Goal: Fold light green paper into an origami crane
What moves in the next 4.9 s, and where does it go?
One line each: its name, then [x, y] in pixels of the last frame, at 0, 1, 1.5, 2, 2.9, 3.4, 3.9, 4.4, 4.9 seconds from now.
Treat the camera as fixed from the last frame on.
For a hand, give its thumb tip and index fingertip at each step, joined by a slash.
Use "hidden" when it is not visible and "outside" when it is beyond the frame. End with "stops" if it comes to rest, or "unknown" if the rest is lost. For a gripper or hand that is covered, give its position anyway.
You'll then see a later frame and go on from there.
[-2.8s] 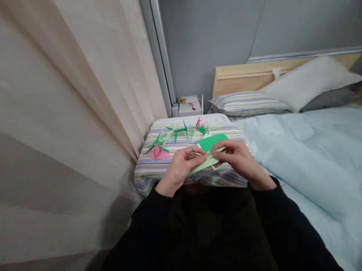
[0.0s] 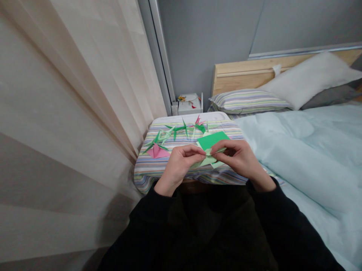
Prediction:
light green folded paper: [208, 159] [207, 154] [205, 160] [204, 165] [204, 166] [205, 165] [205, 159] [208, 159] [202, 160]
left hand: [208, 157]/[206, 155] [209, 151]/[203, 149] [213, 154]/[209, 154] [214, 156]/[209, 159] [213, 155]/[210, 159] [213, 154]/[210, 158] [209, 155]/[206, 158] [211, 159]/[207, 164] [204, 160]/[199, 164]
right hand: [213, 155]/[211, 157] [211, 148]/[214, 139] [210, 150]/[213, 146] [208, 151]/[213, 155] [211, 149]/[214, 154] [207, 153]/[213, 156] [219, 140]/[219, 142] [212, 157]/[212, 161] [225, 143]/[225, 147]

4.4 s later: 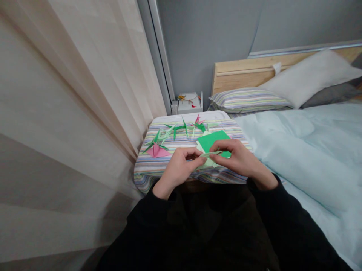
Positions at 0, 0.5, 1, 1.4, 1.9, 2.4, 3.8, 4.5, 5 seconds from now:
light green folded paper: [208, 158] [202, 159] [205, 167] [208, 158] [209, 160] [206, 148] stops
left hand: [210, 158]/[207, 163] [203, 159]/[198, 163] [208, 161]/[205, 165] [202, 159]/[207, 158] [209, 161]/[200, 153] [208, 155]/[211, 154] [211, 152]/[204, 155] [209, 150]/[200, 155] [206, 150]/[202, 149]
right hand: [212, 156]/[211, 160] [224, 142]/[224, 146] [207, 156]/[209, 160] [212, 150]/[214, 154] [211, 158]/[214, 158] [210, 149]/[213, 146] [210, 155]/[218, 158] [215, 151]/[228, 151] [217, 154]/[219, 153]

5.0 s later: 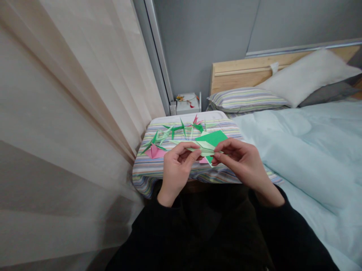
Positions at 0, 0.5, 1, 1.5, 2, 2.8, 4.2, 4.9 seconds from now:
light green folded paper: [203, 148] [204, 149] [202, 152] [202, 156] [204, 164] [206, 169] [208, 163] [207, 163]
left hand: [203, 151]/[199, 150] [205, 153]/[200, 152] [205, 153]/[202, 150] [201, 155]/[202, 155] [199, 161]/[199, 165] [192, 167]/[194, 169] [214, 165]/[212, 162] [215, 157]/[212, 160]
right hand: [214, 154]/[216, 154] [216, 149]/[224, 150] [207, 155]/[204, 154] [207, 157]/[203, 160] [214, 161]/[213, 164] [216, 157]/[218, 160] [213, 161]/[210, 165] [216, 150]/[216, 149]

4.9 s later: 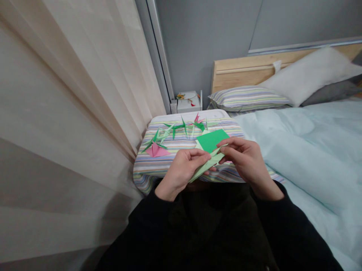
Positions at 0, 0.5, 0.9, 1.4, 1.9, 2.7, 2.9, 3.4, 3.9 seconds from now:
light green folded paper: [209, 162] [211, 161] [210, 165] [210, 165] [210, 162] [207, 167] [209, 166] [207, 162] [206, 168]
left hand: [218, 156]/[214, 159] [216, 156]/[211, 158] [218, 156]/[215, 162] [218, 157]/[216, 161] [215, 157]/[213, 162] [215, 155]/[212, 159] [215, 156]/[213, 160] [210, 156]/[208, 160] [210, 160]/[205, 165]
right hand: [218, 149]/[218, 148] [214, 153]/[217, 152] [215, 149]/[218, 156] [216, 145]/[219, 156] [223, 139]/[224, 146] [212, 151]/[213, 154] [209, 154]/[213, 156] [220, 140]/[221, 144] [208, 153]/[211, 158]

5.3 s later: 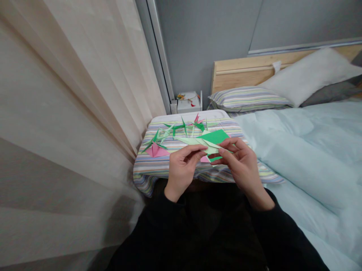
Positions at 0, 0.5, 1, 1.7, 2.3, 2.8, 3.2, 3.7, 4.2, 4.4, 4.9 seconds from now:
light green folded paper: [201, 145] [205, 144] [204, 144] [200, 140] [202, 140] [203, 141] [203, 144] [205, 144] [211, 148] [218, 144] [214, 159]
left hand: [206, 151]/[207, 149] [211, 153]/[210, 151] [213, 149]/[209, 153] [202, 143]/[199, 144] [208, 149]/[206, 151] [211, 149]/[207, 152] [208, 152]/[198, 138] [212, 150]/[188, 129] [213, 152]/[212, 145] [218, 157]/[210, 152] [214, 156]/[211, 155]
right hand: [218, 149]/[222, 147] [216, 156]/[219, 157] [215, 154]/[221, 158] [220, 150]/[232, 152] [213, 158]/[217, 158] [215, 154]/[224, 156] [217, 155]/[218, 149] [211, 156]/[215, 161] [210, 157]/[214, 158] [212, 152]/[217, 156] [217, 157]/[218, 159]

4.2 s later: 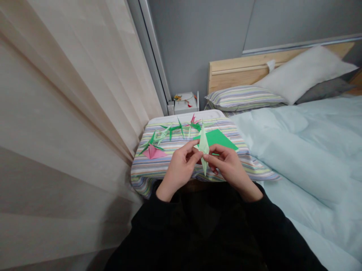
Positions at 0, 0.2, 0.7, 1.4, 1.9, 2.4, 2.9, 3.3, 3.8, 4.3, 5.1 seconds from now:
light green folded paper: [204, 148] [210, 143] [208, 159] [210, 164] [209, 168] [208, 172] [202, 165] [203, 157] [206, 158] [202, 157] [198, 153]
left hand: [206, 152]/[205, 145] [211, 156]/[203, 152] [208, 155]/[204, 155] [208, 155]/[205, 157] [207, 153]/[204, 158] [204, 151]/[202, 153] [194, 144]/[194, 146] [196, 147]/[190, 141] [204, 155]/[199, 157] [205, 155]/[202, 155] [202, 153]/[196, 156]
right hand: [202, 157]/[208, 157] [204, 152]/[211, 156] [211, 157]/[212, 159] [207, 157]/[208, 163] [205, 157]/[206, 163] [204, 157]/[205, 163] [206, 160]/[207, 164] [206, 154]/[206, 157] [209, 153]/[208, 155] [205, 155]/[209, 157] [203, 161]/[196, 158]

